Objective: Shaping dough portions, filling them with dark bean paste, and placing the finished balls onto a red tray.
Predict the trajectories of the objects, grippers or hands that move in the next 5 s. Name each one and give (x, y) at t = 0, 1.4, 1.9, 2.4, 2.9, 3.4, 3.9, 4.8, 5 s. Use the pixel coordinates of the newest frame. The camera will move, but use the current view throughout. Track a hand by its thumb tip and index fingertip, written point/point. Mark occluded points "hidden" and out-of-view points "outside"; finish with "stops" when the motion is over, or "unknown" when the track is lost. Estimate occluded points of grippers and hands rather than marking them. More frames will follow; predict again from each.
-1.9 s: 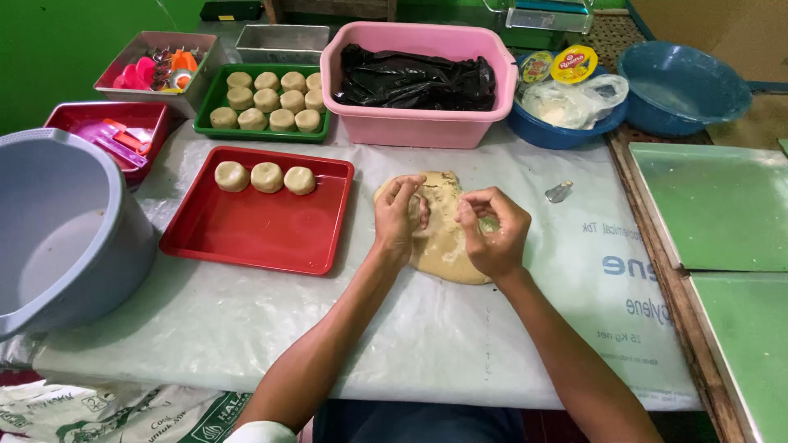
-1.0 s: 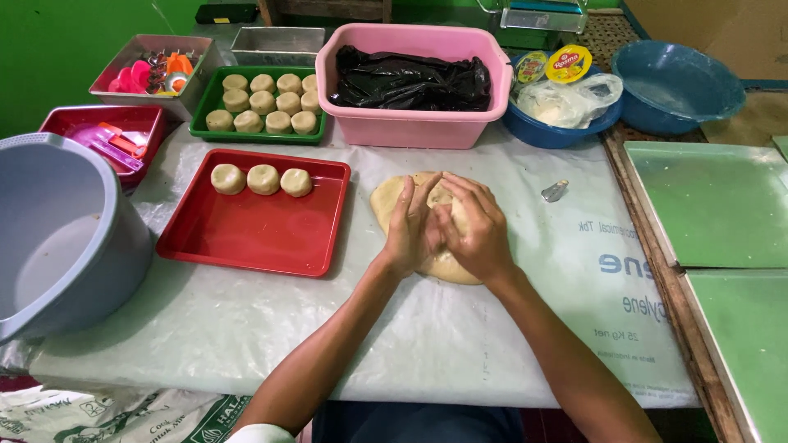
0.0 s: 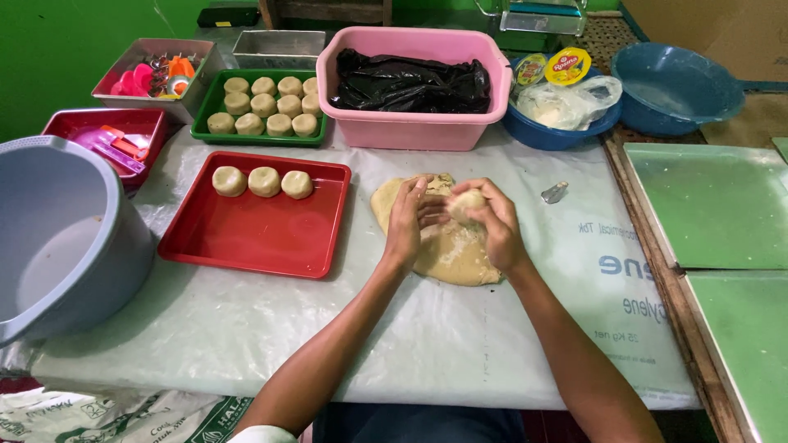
small beige dough portion: (467, 204) (423, 207) (431, 223) (435, 221) (439, 225) (424, 225) (434, 225) (491, 216) (505, 216)
left hand: (420, 181)/(432, 178) (438, 195)/(440, 182) (427, 202)/(429, 174) (447, 213)/(427, 174) (441, 212)/(435, 174) (410, 180)/(442, 186) (437, 192)/(443, 186) (425, 181)/(450, 181) (423, 182)/(452, 179)
right hand: (466, 206)/(455, 189) (456, 203)/(461, 182) (458, 198)/(459, 182) (460, 197)/(460, 182) (466, 192)/(463, 180) (466, 192)/(462, 181) (462, 196)/(458, 183) (462, 193)/(463, 211) (479, 187)/(488, 231)

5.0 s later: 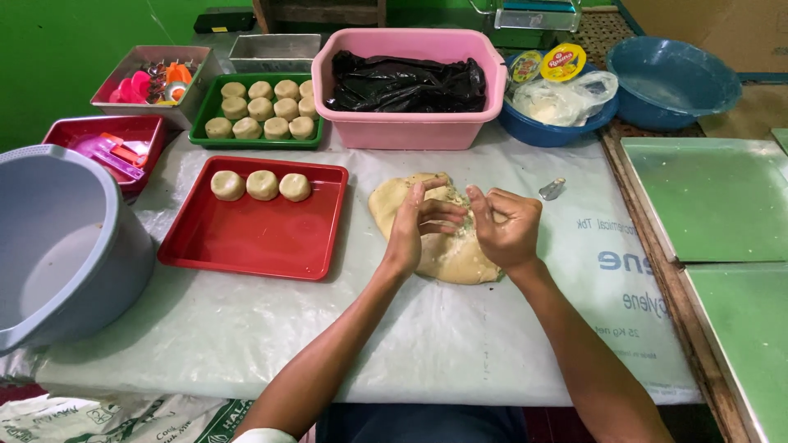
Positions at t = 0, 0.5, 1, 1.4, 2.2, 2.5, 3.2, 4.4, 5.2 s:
small beige dough portion: (497, 215) (445, 212) (423, 212) (414, 212) (424, 223) (445, 226) (475, 230) (419, 215) (419, 211)
left hand: (415, 184)/(445, 180) (424, 192)/(430, 182) (458, 208)/(450, 179) (441, 193)/(447, 203) (428, 203)/(426, 177) (403, 185)/(448, 181) (408, 180)/(440, 180) (446, 202)/(446, 186) (441, 207)/(449, 190)
right hand: (471, 188)/(481, 231) (452, 222)/(436, 187) (437, 230)/(441, 183) (457, 205)/(456, 183) (452, 202)/(452, 185) (418, 226)/(421, 199) (488, 189)/(471, 233) (458, 209)/(458, 182) (455, 207)/(451, 191)

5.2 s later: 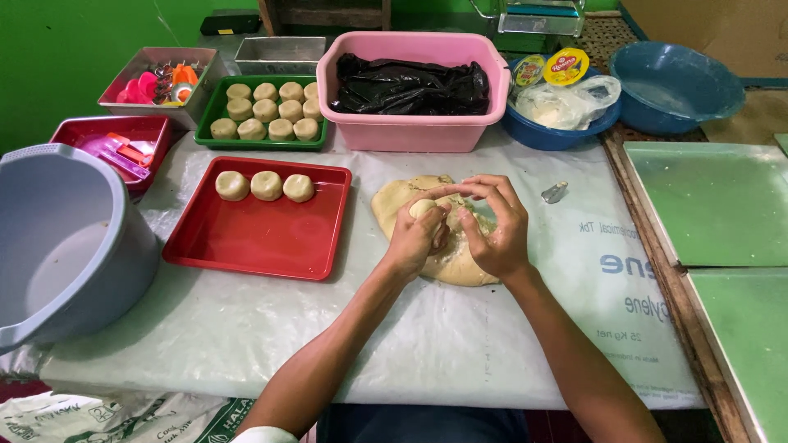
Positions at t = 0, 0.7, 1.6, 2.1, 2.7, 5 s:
small beige dough portion: (422, 210) (445, 219) (484, 213) (475, 188) (461, 147) (439, 146)
left hand: (444, 207)/(453, 190) (430, 183)/(434, 177) (402, 180)/(432, 185) (403, 181)/(433, 188) (341, 231)/(384, 227) unknown
right hand: (458, 206)/(455, 190) (432, 236)/(431, 195) (481, 191)/(472, 183) (501, 174)/(501, 225) (453, 163)/(475, 121) (441, 150)/(445, 141)

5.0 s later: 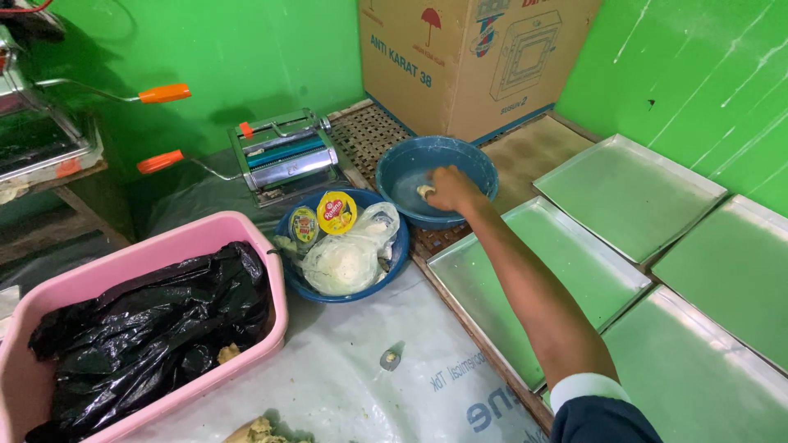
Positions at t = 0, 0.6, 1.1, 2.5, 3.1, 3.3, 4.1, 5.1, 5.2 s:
small beige dough portion: (425, 192) (432, 175) (477, 184) (365, 304) (387, 300) (400, 297) (395, 301) (409, 303) (409, 300)
right hand: (427, 196)/(431, 185) (431, 181)/(434, 173) (484, 157)/(464, 170) (369, 290)/(349, 266) (377, 281)/(360, 276) (382, 267)/(382, 307) (397, 268)/(379, 253) (397, 261)/(381, 262) (407, 248)/(390, 269)

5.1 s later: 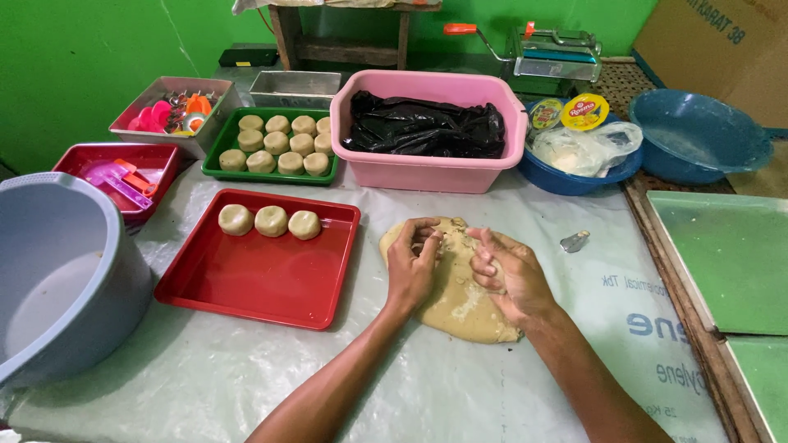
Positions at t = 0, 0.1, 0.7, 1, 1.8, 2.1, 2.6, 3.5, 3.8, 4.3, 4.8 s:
small beige dough portion: (495, 268) (496, 265) (499, 249) (441, 253) (418, 248) (446, 260) (522, 263) (483, 258) (487, 259) (474, 259) (436, 266)
left hand: (438, 234)/(438, 224) (438, 235)/(438, 224) (439, 235)/(441, 218) (440, 228)/(439, 212) (385, 207)/(430, 227) (395, 217)/(437, 210) (443, 238)/(446, 211) (437, 233)/(440, 213) (438, 235)/(439, 214) (441, 240)/(439, 208) (437, 241)/(451, 211)
right hand: (489, 229)/(470, 232) (500, 219)/(480, 237) (526, 223)/(501, 240) (437, 264)/(435, 240) (446, 269)/(446, 261) (430, 278)/(438, 240) (487, 230)/(509, 271) (488, 232)/(465, 232) (491, 233)/(475, 259) (494, 241)/(467, 227) (442, 273)/(447, 269)

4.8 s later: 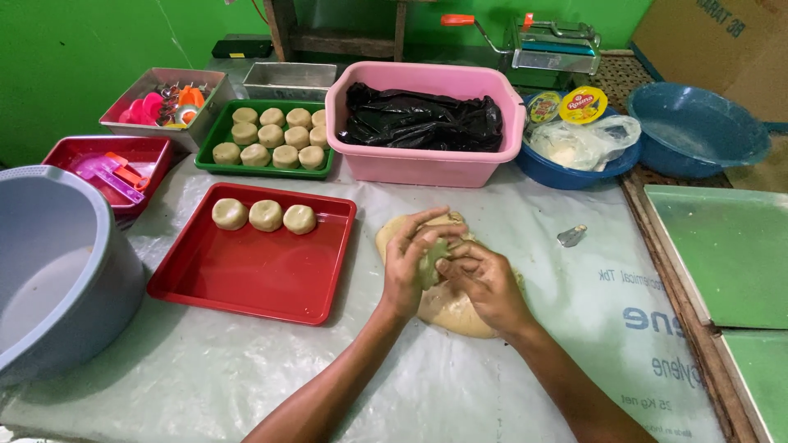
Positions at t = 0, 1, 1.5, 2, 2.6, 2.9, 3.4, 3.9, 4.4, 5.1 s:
small beige dough portion: (432, 260) (450, 256) (513, 249) (509, 259) (492, 255) (499, 265) (497, 264) (514, 255) (440, 260) (427, 237)
left hand: (434, 235)/(448, 204) (407, 212)/(435, 195) (402, 207)/(437, 206) (416, 217)/(445, 207) (410, 215)/(429, 211) (413, 217)/(431, 212) (421, 221)/(440, 221) (428, 227)/(446, 228) (444, 227)/(435, 201) (452, 222)/(451, 220)
right hand: (439, 267)/(443, 263) (433, 274)/(444, 234) (485, 229)/(484, 217) (485, 230)/(490, 276) (501, 235)/(473, 214) (517, 227)/(495, 247) (477, 239)/(463, 235) (525, 210)/(519, 258) (444, 276)/(445, 225) (486, 251)/(487, 253)

